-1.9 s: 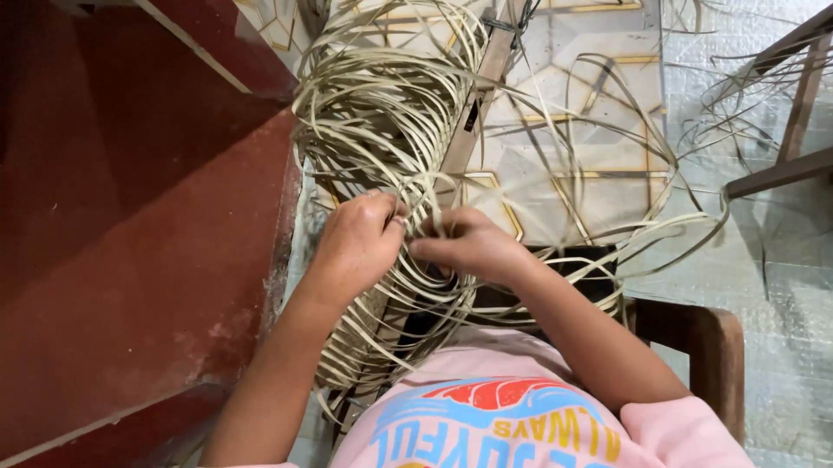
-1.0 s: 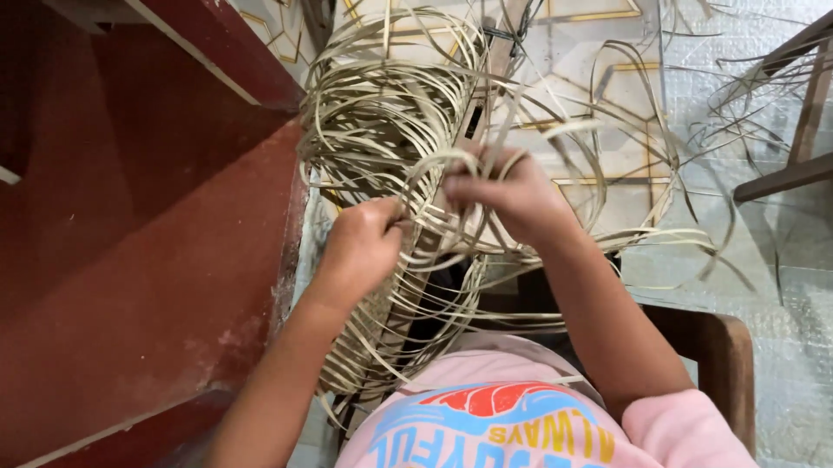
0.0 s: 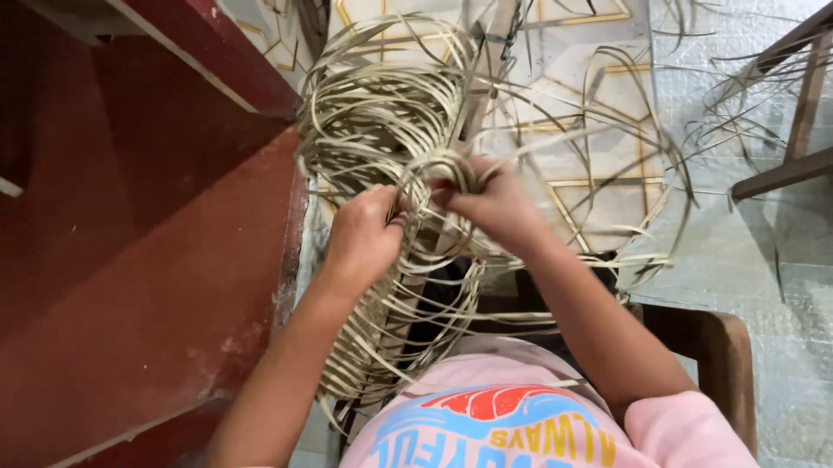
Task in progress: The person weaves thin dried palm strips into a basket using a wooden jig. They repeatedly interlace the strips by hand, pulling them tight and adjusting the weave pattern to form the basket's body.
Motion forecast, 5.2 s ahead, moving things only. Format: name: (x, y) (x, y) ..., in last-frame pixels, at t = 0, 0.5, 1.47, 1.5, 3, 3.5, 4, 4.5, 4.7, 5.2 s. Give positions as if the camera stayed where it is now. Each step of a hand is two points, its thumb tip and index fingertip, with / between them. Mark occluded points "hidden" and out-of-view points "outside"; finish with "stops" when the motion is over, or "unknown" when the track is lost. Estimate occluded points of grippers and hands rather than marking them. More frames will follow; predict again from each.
left hand: (407, 225)/(402, 223) (409, 224)/(403, 231) (411, 208)/(406, 209) (409, 208)/(405, 210) (413, 201)/(413, 196) (416, 206)/(412, 206) (412, 193)/(415, 202) (245, 30)/(254, 26) (225, 32)/(201, 42) (440, 238)/(441, 218)
right hand: (425, 209)/(433, 185) (451, 232)/(449, 220) (431, 196)/(437, 187) (428, 202)/(434, 195) (434, 192)/(438, 181) (465, 188)/(470, 149) (472, 267)/(456, 222) (607, 262)/(604, 213) (598, 287)/(600, 218) (441, 198)/(431, 188)

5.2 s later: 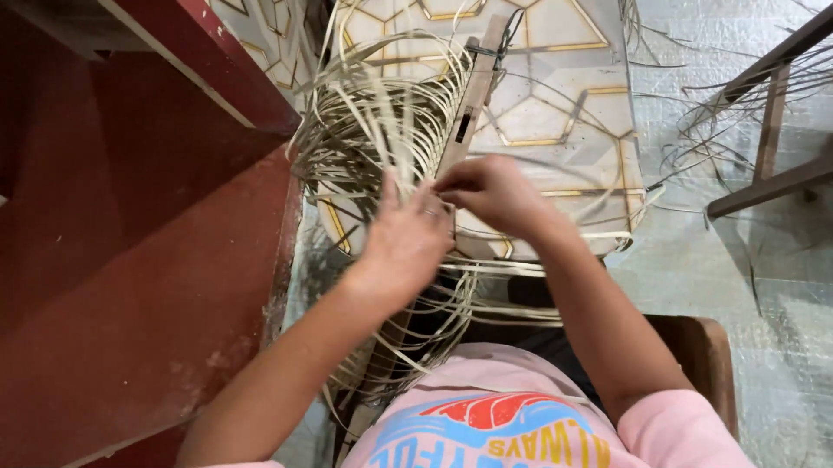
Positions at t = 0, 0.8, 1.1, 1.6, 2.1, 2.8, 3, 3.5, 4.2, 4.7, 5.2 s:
left hand: (441, 236)/(443, 218) (371, 239)/(383, 229) (359, 252)/(358, 259) (305, 267)/(337, 236) (373, 214)/(375, 209) (428, 245)/(444, 203) (456, 303)/(465, 310) (294, 248)/(254, 249) (385, 198)/(385, 194) (379, 205)/(381, 213) (281, 198)/(293, 183)
right hand: (443, 198)/(434, 189) (398, 221)/(389, 198) (396, 221)/(400, 213) (405, 174)/(400, 156) (421, 200)/(416, 195) (463, 214)/(470, 212) (613, 191)/(604, 183) (421, 210)/(420, 200) (411, 209)/(411, 199) (415, 212)/(420, 209) (417, 225)/(413, 222)

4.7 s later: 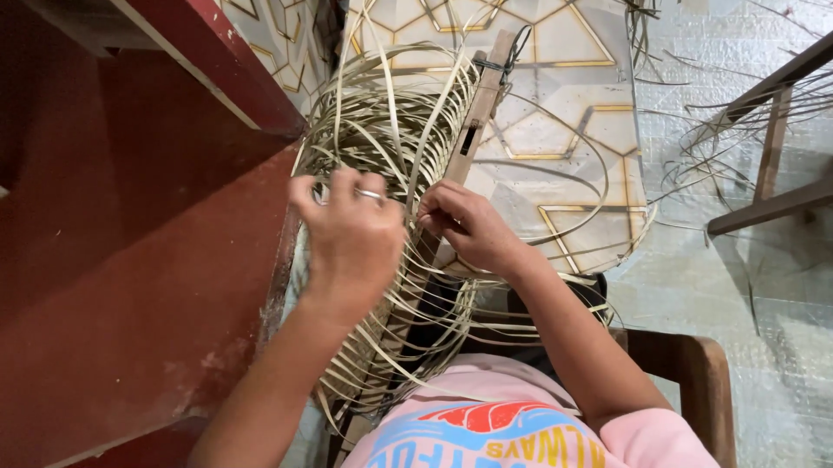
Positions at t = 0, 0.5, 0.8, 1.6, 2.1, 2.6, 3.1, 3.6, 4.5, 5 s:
left hand: (385, 214)/(386, 222) (288, 204)/(300, 190) (401, 231)/(388, 241) (377, 233)/(386, 247) (407, 247)/(406, 247) (411, 242)/(410, 250) (405, 245)/(404, 251) (407, 242)/(405, 254) (404, 249)/(405, 255) (404, 252)/(402, 260)
right hand: (420, 222)/(425, 220) (421, 235)/(418, 231) (409, 233)/(413, 225) (393, 217)/(396, 218) (412, 197)/(414, 185) (431, 251)/(446, 211) (433, 231)/(435, 211) (431, 227)/(430, 225) (417, 252)/(417, 250) (416, 226)/(415, 224)

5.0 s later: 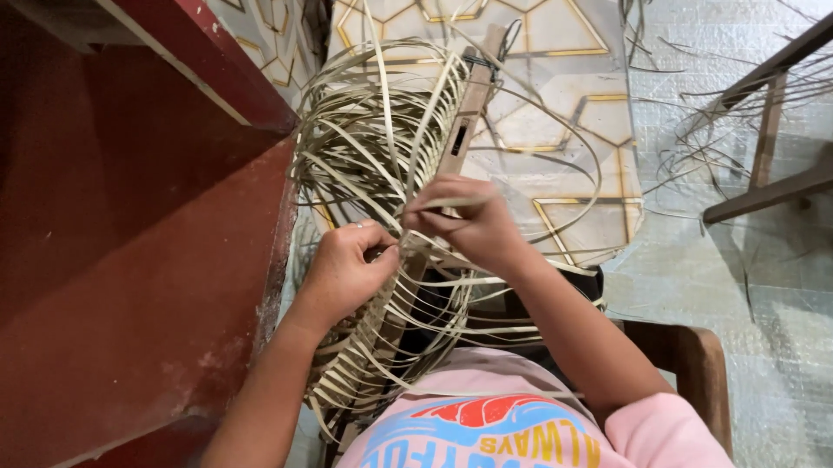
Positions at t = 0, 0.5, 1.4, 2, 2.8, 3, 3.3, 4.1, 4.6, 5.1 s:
left hand: (395, 250)/(394, 258) (387, 244)/(391, 249) (395, 241)/(391, 246) (395, 250)/(395, 239) (406, 235)/(397, 250) (410, 244)/(398, 255) (408, 244)/(398, 251) (399, 249)/(391, 254) (407, 237)/(396, 246) (398, 240)/(398, 238)
right hand: (406, 224)/(405, 221) (419, 281)/(417, 280) (414, 214)/(411, 202) (399, 204)/(405, 200) (445, 280)/(448, 263) (413, 267)/(420, 262) (416, 256)/(420, 269) (415, 222)/(410, 214) (415, 248)/(430, 238) (428, 201)/(433, 179)

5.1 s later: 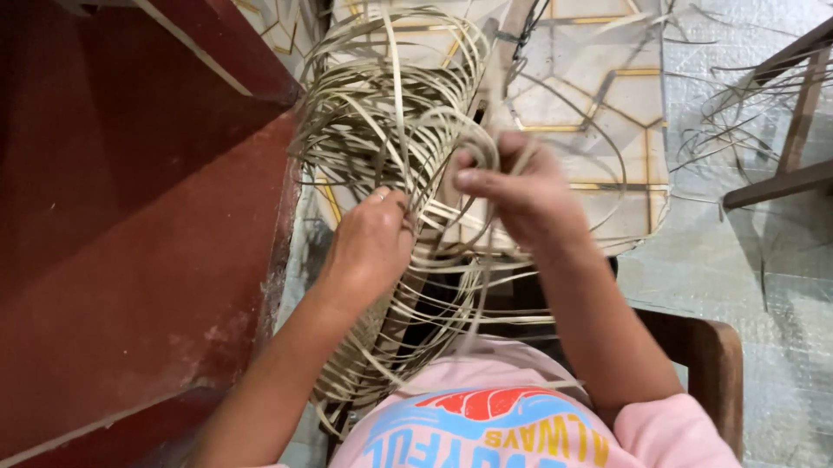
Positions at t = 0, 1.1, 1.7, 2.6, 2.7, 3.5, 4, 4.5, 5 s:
left hand: (404, 229)/(404, 226) (415, 215)/(409, 232) (421, 219)/(413, 218) (425, 207)/(423, 216) (425, 205)/(422, 214) (435, 212)/(422, 206) (434, 199)/(423, 208) (427, 194)/(424, 202) (425, 202)/(418, 205)
right hand: (438, 190)/(444, 165) (430, 221)/(434, 218) (438, 195)/(440, 183) (446, 229)/(455, 216) (445, 238)/(451, 220) (447, 177)/(447, 167) (452, 197)/(464, 186) (438, 213)/(443, 206) (460, 190)/(456, 194)

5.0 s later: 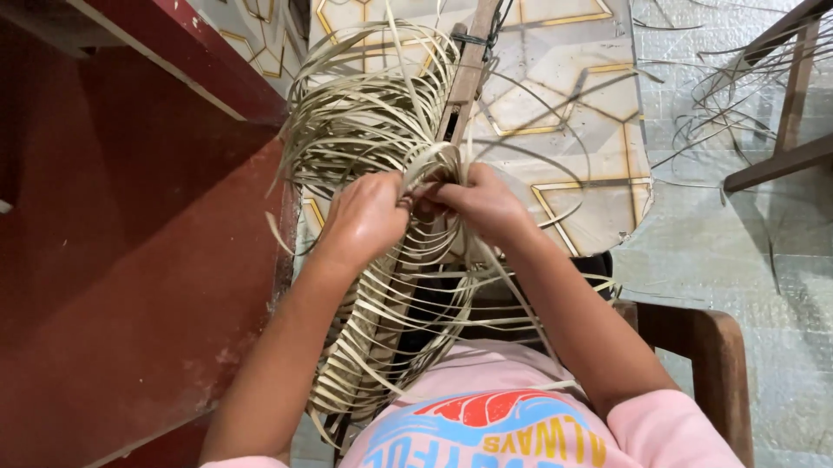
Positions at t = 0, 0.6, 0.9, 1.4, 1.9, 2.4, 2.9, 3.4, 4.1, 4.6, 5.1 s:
woven palm strip panel with loose ends: (375, 208) (376, 211) (377, 208) (378, 219) (374, 226) (372, 226) (378, 224) (368, 246) (376, 222) (382, 207) (399, 198)
bunch of thin palm strip offcuts: hidden hidden hidden (484, 173) (477, 153) (482, 116) outside (748, 81) outside stops
left hand: (401, 216)/(396, 219) (407, 198)/(404, 192) (397, 207)/(400, 205) (403, 202)/(398, 215) (420, 215)/(411, 229) (411, 134)/(411, 137) (332, 18)/(325, 23) (558, 94)/(566, 49) (457, 217)/(477, 203) (502, 222)/(494, 217) (496, 236)/(487, 234)
right hand: (433, 201)/(430, 206) (417, 210)/(432, 206) (427, 182)/(422, 170) (493, 225)/(526, 164) (498, 242)/(499, 216) (532, 217)/(523, 219) (565, 278)/(562, 204) outside (579, 157)/(648, 118) (512, 228)/(503, 229) (658, 188)/(664, 198)

